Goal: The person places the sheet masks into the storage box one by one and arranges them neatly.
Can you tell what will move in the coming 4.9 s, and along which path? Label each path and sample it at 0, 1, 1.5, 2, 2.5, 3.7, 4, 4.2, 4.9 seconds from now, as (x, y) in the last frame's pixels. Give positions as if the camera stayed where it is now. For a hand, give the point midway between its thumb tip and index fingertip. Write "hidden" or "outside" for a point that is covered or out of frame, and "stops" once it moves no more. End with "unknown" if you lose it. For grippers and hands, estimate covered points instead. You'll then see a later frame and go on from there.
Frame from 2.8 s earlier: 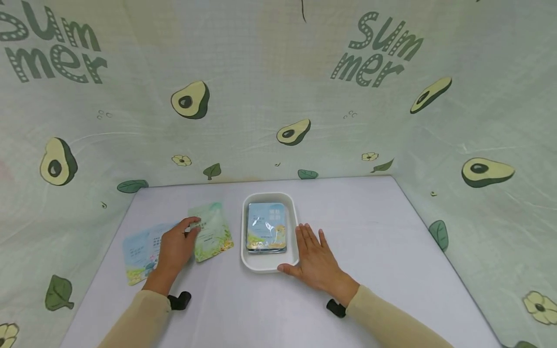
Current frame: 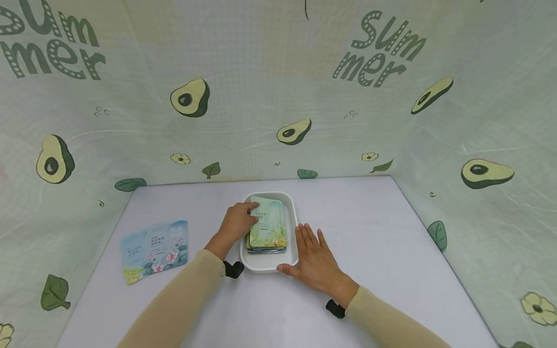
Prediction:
blue sheet mask packet with pink flowers: (166, 246) (166, 246) (166, 245) (191, 239) (205, 240) (204, 226) stops
left hand: (258, 212) (200, 227) (160, 256) (189, 251) (201, 241) (197, 222) (195, 221) (192, 221) (189, 220)

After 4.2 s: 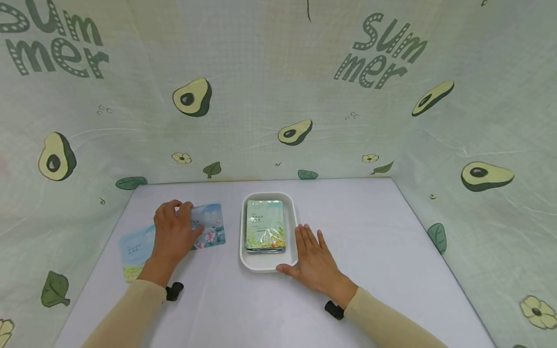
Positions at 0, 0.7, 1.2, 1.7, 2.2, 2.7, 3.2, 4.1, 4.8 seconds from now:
blue sheet mask packet with pink flowers: (204, 227) (204, 228) (205, 230) (206, 223) (245, 216) (265, 219) (265, 221) stops
left hand: (193, 219) (189, 218) (191, 222) (190, 216) (232, 209) (258, 212) (258, 213) (236, 211) (151, 249)

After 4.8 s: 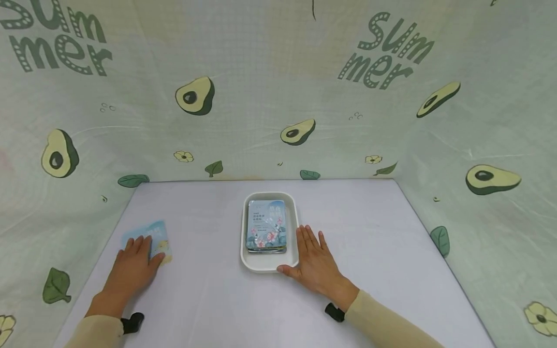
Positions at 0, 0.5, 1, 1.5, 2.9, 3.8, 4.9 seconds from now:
blue sheet mask packet with yellow flowers: (146, 248) (156, 246) (197, 240) (203, 241) (206, 226) (207, 226) (212, 219)
left hand: (152, 247) (156, 251) (197, 248) (196, 240) (194, 221) (193, 219) (198, 214)

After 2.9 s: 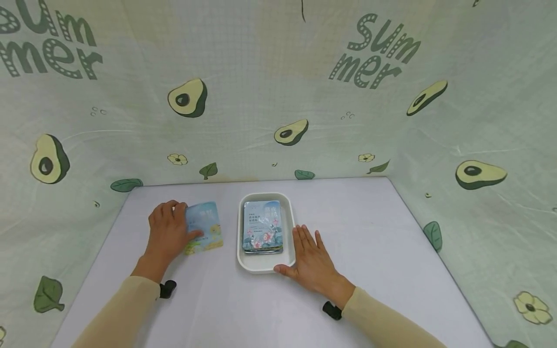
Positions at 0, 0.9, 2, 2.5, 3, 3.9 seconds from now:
blue sheet mask packet with yellow flowers: (201, 228) (203, 228) (207, 221) (234, 213) (261, 217) (263, 221)
left hand: (189, 224) (188, 221) (193, 217) (221, 209) (251, 212) (248, 210)

